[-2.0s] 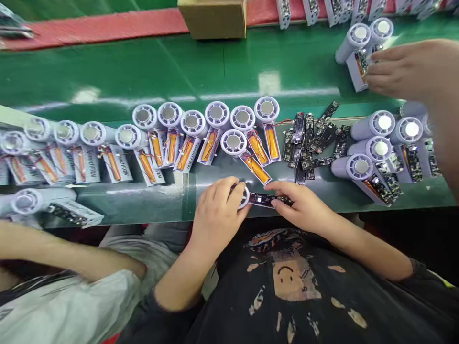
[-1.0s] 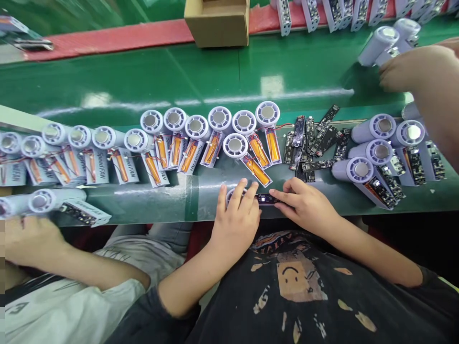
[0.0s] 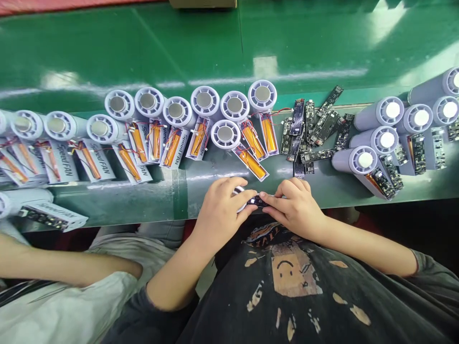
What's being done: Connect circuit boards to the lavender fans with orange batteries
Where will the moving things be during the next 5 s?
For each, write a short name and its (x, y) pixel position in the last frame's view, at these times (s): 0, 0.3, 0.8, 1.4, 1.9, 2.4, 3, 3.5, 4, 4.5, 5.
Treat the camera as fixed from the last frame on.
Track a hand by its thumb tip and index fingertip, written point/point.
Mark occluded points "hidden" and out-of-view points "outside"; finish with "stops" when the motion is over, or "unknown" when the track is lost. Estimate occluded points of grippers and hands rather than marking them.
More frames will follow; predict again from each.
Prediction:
lavender fan with black circuit board: (251, 200) (254, 199) (240, 203) (346, 196) (350, 194) (352, 184) (354, 175) stops
lavender fan with orange battery: (237, 146) (237, 146) (237, 146) (237, 146) (237, 146) (237, 146) (237, 146) (239, 157) (243, 197) (260, 191) (255, 189)
narrow black circuit board: hidden hidden hidden hidden hidden hidden hidden hidden (296, 180) (298, 191) (266, 237)
left hand: (253, 202)/(255, 193) (254, 202)/(256, 193) (237, 203)/(234, 174) (314, 204)/(337, 189) (331, 150)/(345, 132) (311, 167)/(322, 149) (267, 200)/(284, 189) (238, 159)/(244, 153) (241, 201)/(246, 194) (262, 189)/(263, 186) (265, 239)/(268, 225)
right hand: (264, 206)/(259, 195) (268, 207)/(259, 200) (262, 210)/(251, 204) (352, 218)/(352, 210) (361, 212)/(356, 205) (352, 205)/(357, 197) (354, 221)/(402, 231) (305, 185)/(295, 176) (308, 185)/(297, 180) (299, 189)/(289, 181) (277, 239)/(282, 236)

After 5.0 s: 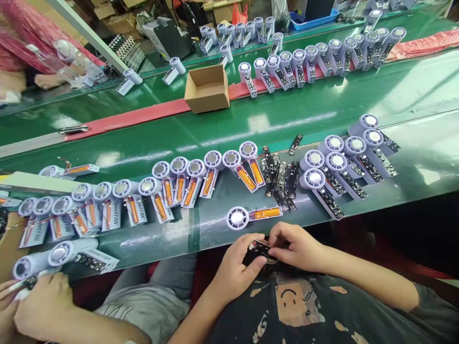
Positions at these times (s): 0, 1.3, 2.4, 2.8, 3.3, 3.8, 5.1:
narrow black circuit board: (261, 250) (256, 215) (236, 235) (239, 235) (237, 234) (238, 234) (235, 230)
left hand: (260, 252)/(261, 240) (249, 219)/(249, 222) (244, 232)/(243, 224) (239, 235)/(240, 221) (238, 232)/(242, 223) (240, 232)/(243, 223) (241, 229)/(241, 224)
right hand: (270, 252)/(274, 248) (267, 205)/(265, 211) (247, 226)/(246, 225) (249, 224)/(251, 228) (247, 224)/(253, 230) stops

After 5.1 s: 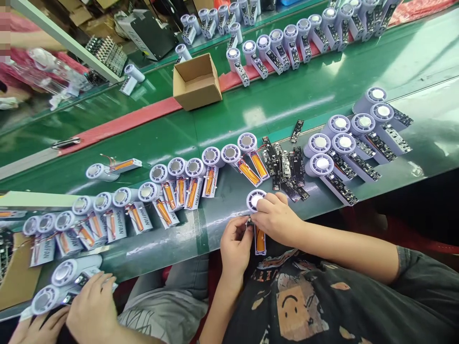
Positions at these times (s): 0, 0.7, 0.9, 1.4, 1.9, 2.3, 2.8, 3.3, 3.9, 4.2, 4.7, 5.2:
left hand: (250, 226)/(249, 220) (249, 223)/(244, 213) (246, 224)/(246, 215) (254, 227)/(255, 225) (255, 226)/(247, 219) (253, 225)/(250, 218) (255, 225)/(251, 219) (257, 227)/(253, 220) (250, 222)/(242, 214) (248, 228)/(245, 222) (251, 230)/(256, 226) (250, 228)/(247, 223)
right hand: (252, 218)/(260, 223) (271, 227)/(261, 230) (266, 230)/(259, 230) (260, 223)/(255, 225) (259, 219)/(256, 222) (258, 219)/(258, 223) (258, 220)/(260, 224) (256, 217)/(261, 224) (263, 236)/(263, 235) (255, 229)/(254, 230) (255, 227)/(251, 227) (254, 223)/(255, 224)

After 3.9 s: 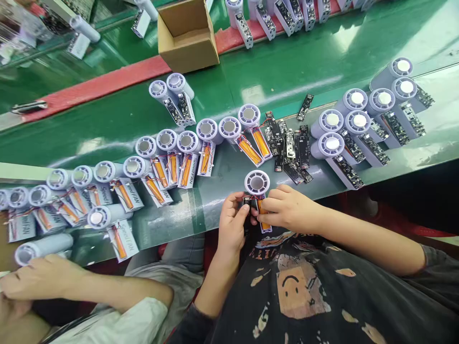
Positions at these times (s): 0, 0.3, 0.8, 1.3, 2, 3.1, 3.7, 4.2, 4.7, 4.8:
narrow black circuit board: (250, 203) (248, 206) (249, 203) (247, 206) (248, 205) (253, 207) (267, 218) (277, 214) (268, 207) (268, 207)
left hand: (250, 204)/(242, 195) (248, 209)/(245, 203) (251, 211)/(257, 208) (250, 209)/(247, 204) (249, 208)/(247, 202) (251, 210)/(249, 203) (257, 215)/(261, 200) (263, 206)/(270, 193) (252, 205)/(256, 202) (253, 205)/(258, 201)
right hand: (263, 218)/(263, 217) (256, 210)/(255, 211) (256, 209)/(252, 209) (255, 205)/(255, 205) (252, 203)/(259, 205) (254, 196)/(253, 198) (270, 224)/(272, 230) (279, 219)/(272, 222) (273, 209)/(276, 213) (274, 209)/(275, 212)

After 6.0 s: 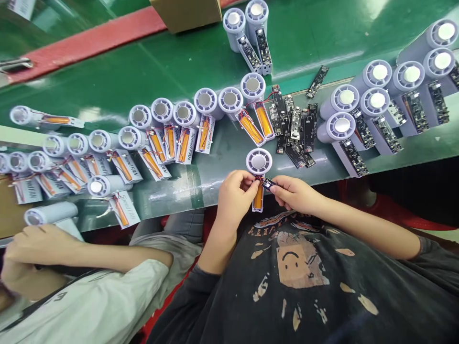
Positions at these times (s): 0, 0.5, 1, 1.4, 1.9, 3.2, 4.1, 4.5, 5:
lavender fan with orange battery: (258, 176) (260, 176) (259, 178) (262, 179) (260, 177) (273, 176) outside outside outside
narrow black circuit board: (270, 185) (270, 184) (272, 184) (272, 184) (270, 179) (286, 179) outside outside outside
left hand: (255, 182)/(253, 182) (257, 179)/(257, 150) (256, 178)/(255, 153) (252, 181)/(258, 152) (260, 183)/(249, 162) (266, 183)/(269, 176) (247, 193)/(245, 176) (328, 194)/(321, 172) (348, 170)/(313, 142)
right hand: (268, 189)/(273, 195) (270, 188)/(274, 193) (270, 189)/(267, 185) (272, 186)/(270, 181) (278, 189)/(270, 178) (288, 189)/(283, 160) (434, 133)/(435, 121) outside (428, 91)/(453, 67)

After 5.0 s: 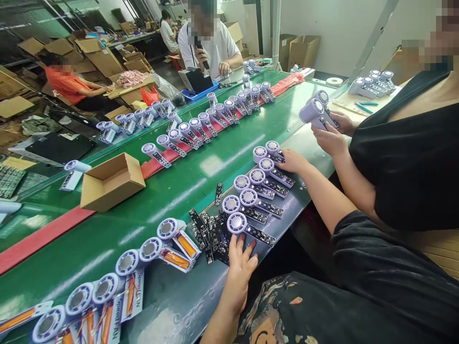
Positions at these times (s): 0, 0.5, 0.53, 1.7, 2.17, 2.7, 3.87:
lavender fan with black circuit board: (245, 227) (241, 214) (241, 214) (248, 197) (249, 195) (249, 196) (243, 218)
lavender fan with orange battery: (277, 151) (285, 152) (285, 152) (296, 145) (299, 143) (302, 142) (282, 146)
narrow black circuit board: (280, 157) (296, 162) (296, 162) hidden hidden (307, 149) (291, 154)
left hand: (251, 251)/(231, 232) (254, 231)/(229, 219) (255, 230)/(229, 218) (262, 221)/(254, 206) (237, 211)/(240, 191) (239, 229)/(241, 237) (227, 234)/(221, 216)
right hand: (276, 166)/(279, 152) (261, 174)/(265, 149) (257, 180)/(258, 154) (299, 156)/(296, 147) unknown

